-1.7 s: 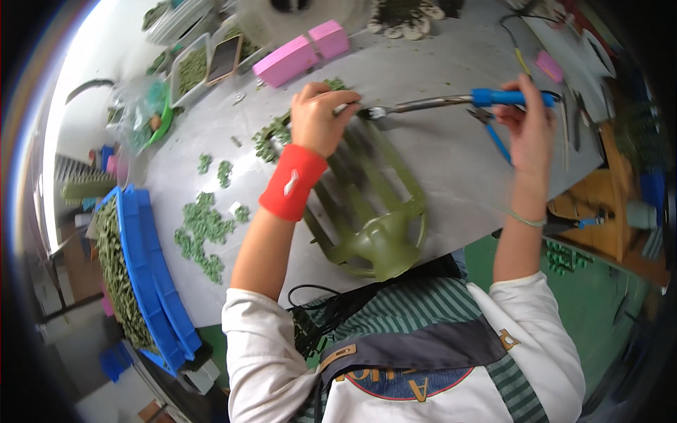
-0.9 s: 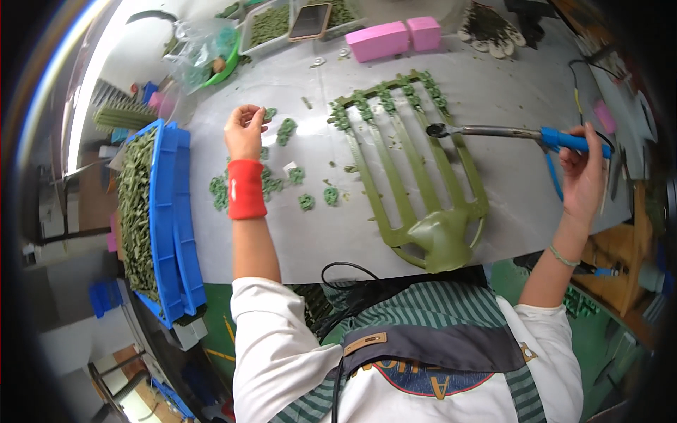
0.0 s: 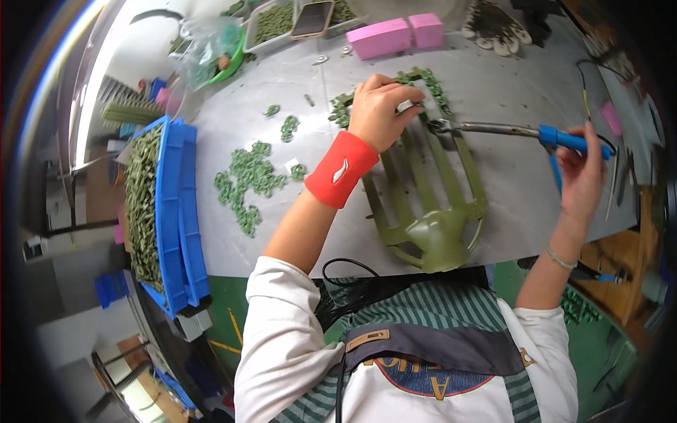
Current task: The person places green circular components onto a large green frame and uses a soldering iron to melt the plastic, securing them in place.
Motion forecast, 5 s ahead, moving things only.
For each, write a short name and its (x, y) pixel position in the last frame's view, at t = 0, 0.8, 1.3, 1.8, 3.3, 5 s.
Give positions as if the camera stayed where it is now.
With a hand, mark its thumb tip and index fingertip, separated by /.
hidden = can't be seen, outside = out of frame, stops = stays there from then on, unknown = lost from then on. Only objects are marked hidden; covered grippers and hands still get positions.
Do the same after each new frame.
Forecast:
soldering iron with blue handle: (526, 131) (505, 138) (506, 138) (506, 139) (489, 146) hidden
bunch of green circular components: (267, 182) (267, 182) (267, 182) (267, 182) (288, 186) (317, 196)
left hand: (411, 106)/(414, 93) (250, 135)/(247, 136) (264, 121)/(253, 128) (251, 140)/(244, 137) (275, 178)/(271, 166) (276, 166)/(270, 160)
right hand: (587, 129)/(572, 130) (578, 123)/(560, 129) (580, 122)/(562, 128) (581, 124)/(561, 129) (563, 126)/(545, 135) unknown

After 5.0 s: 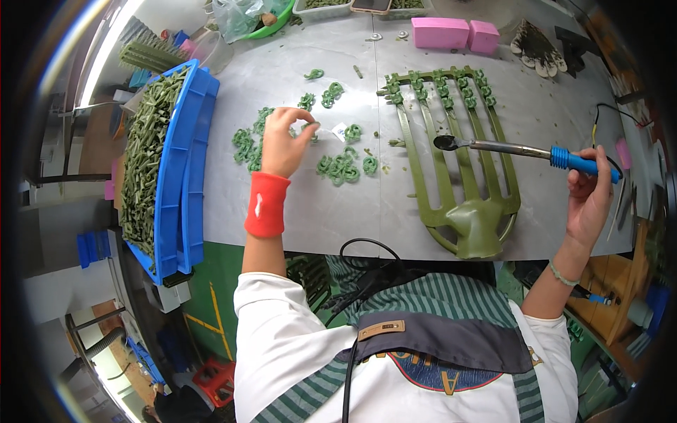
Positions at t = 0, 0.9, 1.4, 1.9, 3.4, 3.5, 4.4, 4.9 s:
soldering iron with blue handle: hidden (533, 152) (529, 146) (513, 138) (493, 136) (492, 135) (499, 154) (504, 151)
small green circular component: (313, 136) (307, 130) (382, 124) (432, 105) (407, 110) (408, 109) (402, 112) (402, 112)
left hand: (314, 127)/(308, 119) (304, 126)/(307, 118) (377, 119)/(381, 112) (421, 104)/(427, 94) (398, 107)/(403, 96) (399, 107)/(405, 96) (304, 128)/(301, 120) (356, 123)/(357, 113)

